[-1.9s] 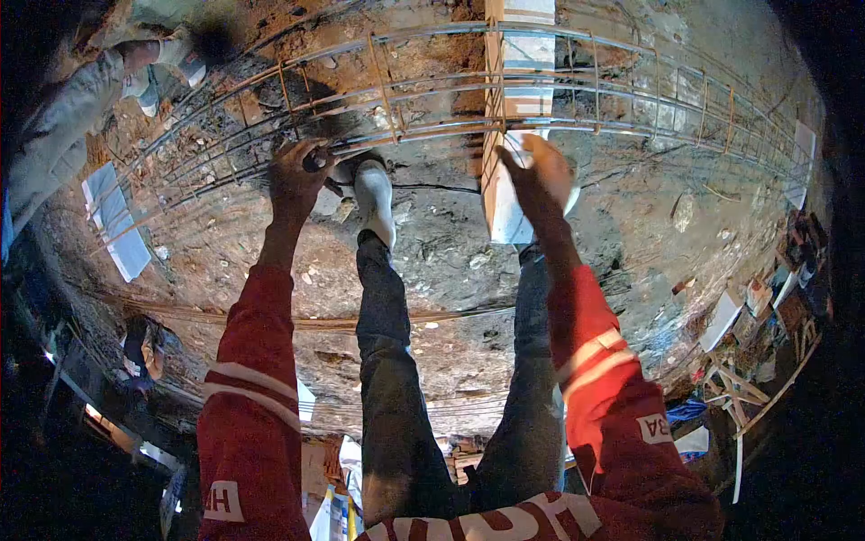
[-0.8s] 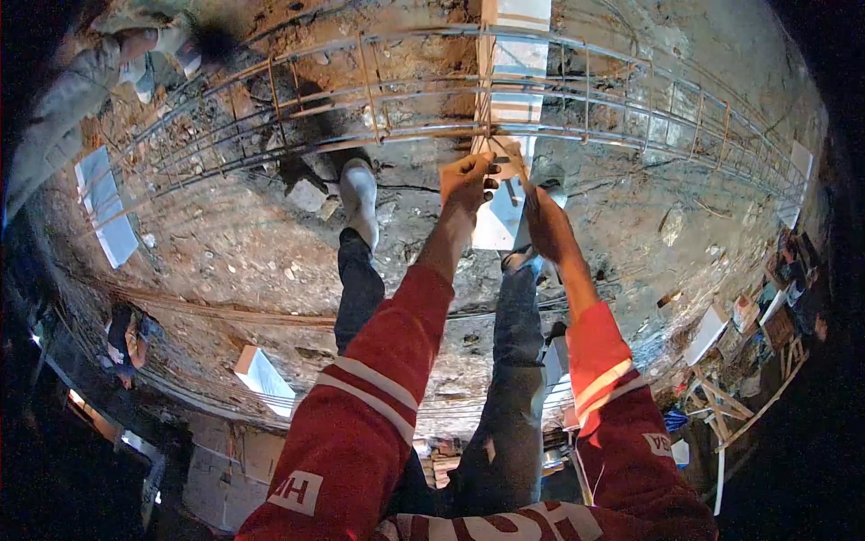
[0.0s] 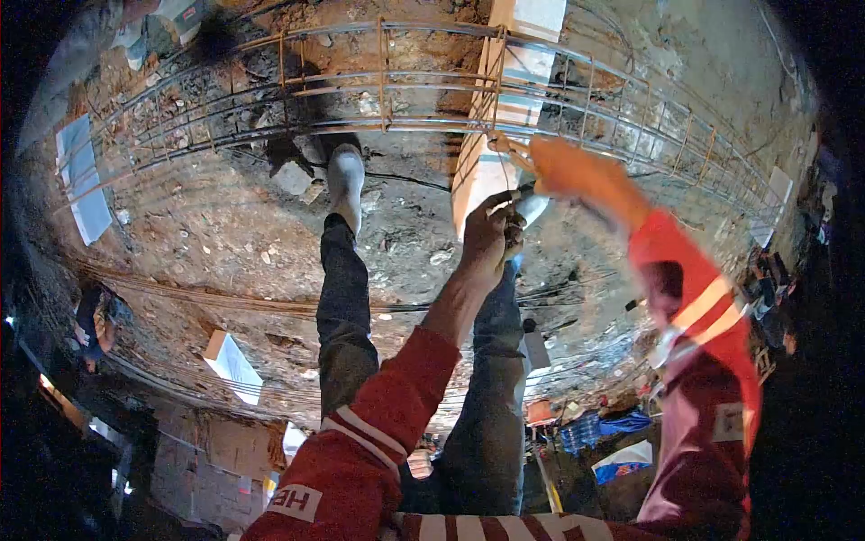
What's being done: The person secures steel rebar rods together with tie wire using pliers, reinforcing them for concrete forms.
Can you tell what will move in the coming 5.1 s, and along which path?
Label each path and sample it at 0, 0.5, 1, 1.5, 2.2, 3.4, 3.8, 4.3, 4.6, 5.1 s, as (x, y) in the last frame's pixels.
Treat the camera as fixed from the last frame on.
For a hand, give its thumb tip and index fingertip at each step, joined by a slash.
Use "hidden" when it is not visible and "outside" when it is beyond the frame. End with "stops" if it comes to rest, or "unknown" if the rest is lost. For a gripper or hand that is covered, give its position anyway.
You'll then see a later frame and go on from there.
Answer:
long-handled steel pliers: (520, 156) (504, 179) (502, 187) (530, 185) (546, 173) (492, 191) (467, 234) (564, 243) (539, 152) (460, 125)
length of thin tie wire: (508, 184) (482, 224) hidden hidden hidden hidden hidden (370, 238) (361, 280) (391, 234)
left hand: (511, 207)/(517, 195) (490, 221)/(501, 216) (496, 239)/(469, 221) (531, 179)/(516, 170) (539, 149)/(536, 173) (496, 162)/(483, 170) (472, 189)/(461, 197) (374, 239)/(383, 235) (358, 282)/(372, 278) (380, 239)/(405, 229)
right hand: (541, 183)/(545, 166) (503, 207)/(496, 198) (501, 224)/(502, 228) (540, 241)/(543, 221) (538, 217)/(546, 183) (494, 241)/(498, 238) (464, 269)/(458, 264) (532, 242)/(528, 224) (515, 136)/(511, 127) (433, 178)/(450, 160)

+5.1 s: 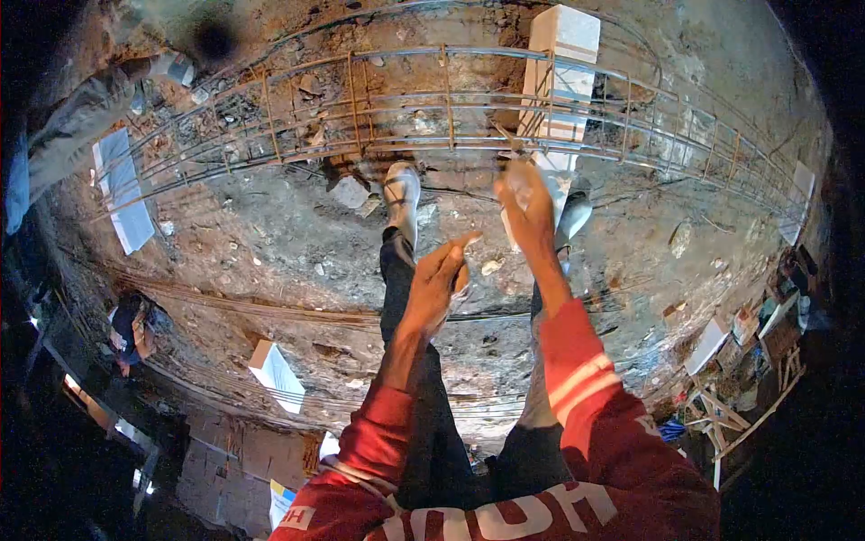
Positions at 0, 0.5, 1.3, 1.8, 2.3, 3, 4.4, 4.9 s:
long-handled steel pliers: (518, 143) (536, 135) stops
length of thin tie wire: (468, 243) (588, 259) (598, 175) (596, 164) (610, 170) (620, 160) (612, 170) (581, 235)
left hand: (459, 247)/(478, 239) (610, 218)/(605, 219) (623, 154)/(604, 146) (613, 151)/(602, 153) (618, 168)/(619, 160) (620, 165)/(621, 160) (619, 164)/(614, 157) (625, 181)/(628, 169)
right hand: (500, 193)/(513, 176) (599, 288)/(597, 277) (599, 199)/(592, 191) (590, 175)/(584, 173) (607, 178)/(600, 179) (627, 155)/(629, 143) (616, 195)/(621, 184) (550, 280)/(554, 265)

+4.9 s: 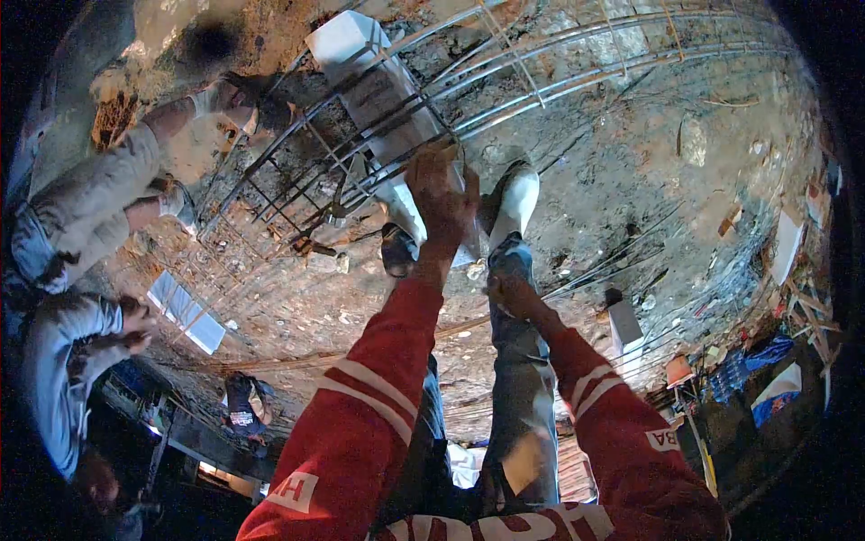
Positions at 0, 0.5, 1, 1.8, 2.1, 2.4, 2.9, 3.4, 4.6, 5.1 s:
long-handled steel pliers: (345, 189) (345, 189) (345, 189) (345, 189) (345, 189) (344, 189) (286, 276) (520, 192) (478, 173) (488, 177)
length of thin tie wire: (481, 235) (453, 199) (462, 169) (511, 168) (473, 165) (467, 153) (466, 162) (465, 173) (456, 153) (453, 147)
left hand: (466, 165)/(457, 151) (451, 157)/(456, 157) (460, 157)/(469, 156) (465, 160)/(467, 161) (451, 191)/(436, 178) (354, 211)/(331, 192) (282, 301)/(279, 277) (435, 119)/(425, 123) (460, 128)/(443, 132) (457, 127)/(449, 138)
right hand: (488, 287)/(487, 268) (453, 219)/(454, 206) (454, 190)/(457, 182) (514, 145)/(516, 147) (476, 176)/(484, 153) (468, 163)/(475, 151) (322, 301)/(291, 237) (528, 216)/(528, 185) (483, 191)/(488, 167) (501, 201)/(509, 186)

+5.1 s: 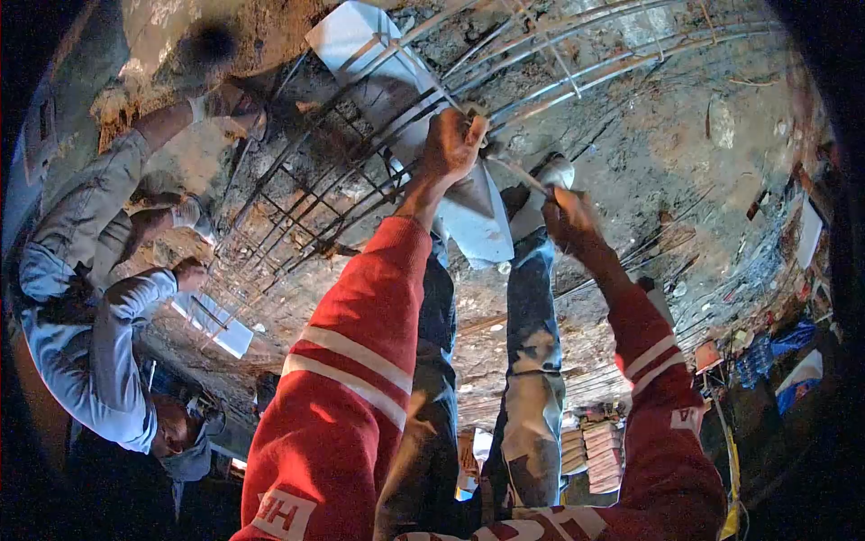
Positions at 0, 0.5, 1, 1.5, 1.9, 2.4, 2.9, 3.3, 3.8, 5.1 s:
long-handled steel pliers: (520, 173) (531, 187) (535, 182) (518, 180) (516, 173) (518, 174) (522, 186) (506, 214) (416, 330) (708, 247)
length of thin tie wire: (481, 143) hidden hidden hidden hidden hidden hidden hidden hidden (785, 136)
left hand: (484, 121)/(475, 133) (516, 165)/(506, 167) (510, 148)/(518, 147) (500, 142)/(506, 147) (519, 141)/(520, 142) (510, 135)/(512, 145) (503, 149)/(509, 162) (512, 161)/(512, 178) (376, 255)/(387, 236) (728, 276)/(722, 239)
right hand: (536, 200)/(543, 181) (558, 223)/(557, 197) (552, 219)/(567, 182) (539, 220)/(548, 191) (523, 202)/(523, 179) (545, 218)/(561, 197) (538, 236)/(560, 210) (503, 259)/(512, 232) (463, 355)/(450, 338) (797, 148)/(786, 147)

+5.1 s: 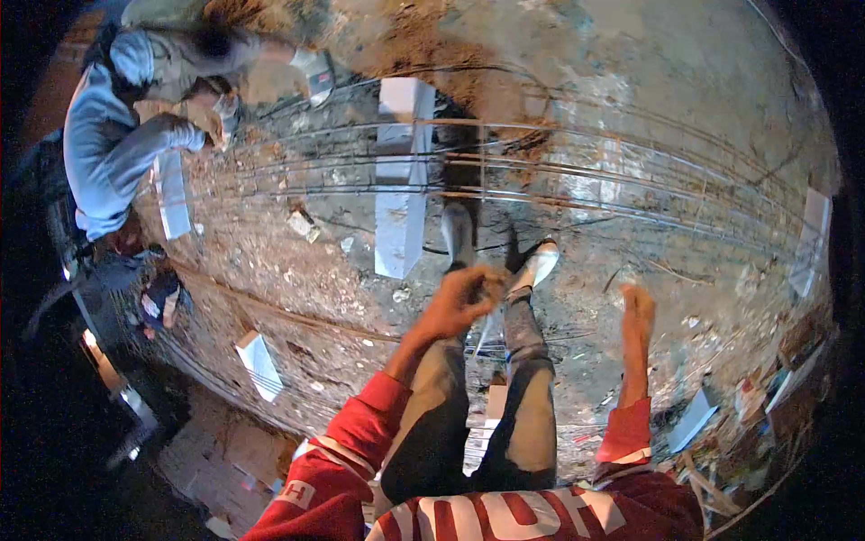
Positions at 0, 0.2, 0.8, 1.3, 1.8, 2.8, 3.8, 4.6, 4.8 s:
long-handled steel pliers: (489, 287) (376, 228) (365, 196) (418, 195) stops
length of thin tie wire: (618, 279) (533, 334) (478, 334) (482, 303) (476, 249) (472, 230) (485, 199) (482, 185) (481, 179)
left hand: (494, 305)/(499, 286) (381, 226)/(374, 222) (367, 184)/(362, 183) (418, 198)/(406, 185) (477, 224)/(480, 229) (483, 187)/(481, 187) (484, 202)/(473, 194) (482, 201)/(479, 196) (483, 203)/(480, 199)
right hand: (628, 291)/(622, 290) (546, 325)/(542, 336) (499, 313)/(491, 315) (509, 287)/(502, 287) (489, 269)/(488, 267) (482, 209)/(477, 206) (498, 210)/(500, 209) (499, 187)/(502, 186) (491, 172)/(496, 170)

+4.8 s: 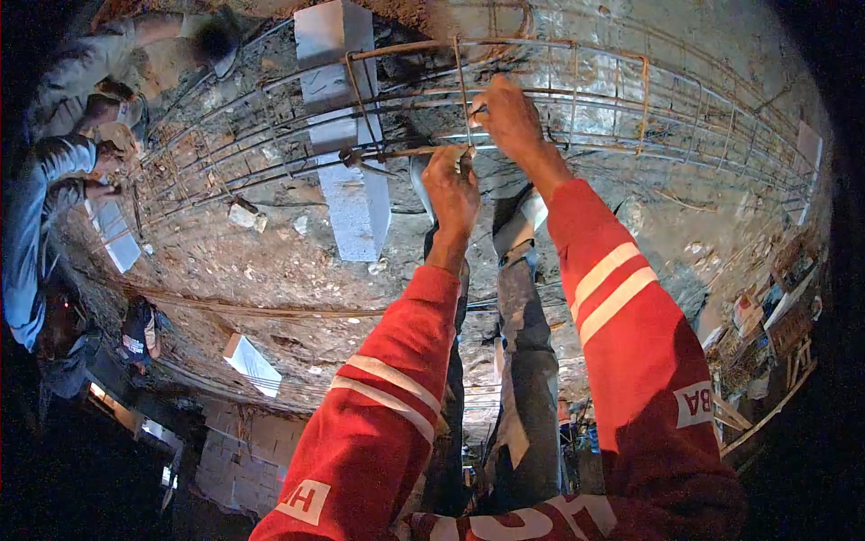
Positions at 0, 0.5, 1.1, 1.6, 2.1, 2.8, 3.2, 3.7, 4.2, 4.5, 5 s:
long-handled steel pliers: (380, 156) (380, 156) (380, 156) (380, 156) (380, 156) (380, 156) (380, 156) (342, 169) (539, 168) (511, 191) (482, 169)
length of thin tie wire: (473, 130) (500, 161) (494, 163) (478, 201) (460, 209) (472, 213) (501, 191) (481, 174) (476, 160) (474, 154) (467, 145)
left hand: (471, 158)/(467, 152) (473, 155)/(465, 153) (477, 152)/(467, 148) (468, 159)/(467, 162) (465, 158)/(482, 159) (474, 165)/(476, 163) (480, 167)/(474, 177) (326, 175)/(323, 163) (423, 152)/(413, 131) (468, 138)/(460, 137) (462, 137)/(454, 135)
right hand: (475, 111)/(481, 107) (517, 171)/(520, 156) (505, 175)/(499, 165) (485, 208)/(490, 184) (462, 231)/(464, 225) (481, 227)/(476, 240) (526, 184)/(522, 184) (390, 213)/(396, 167) (547, 211)/(543, 177) (518, 219)/(519, 207) (501, 200)/(498, 190)

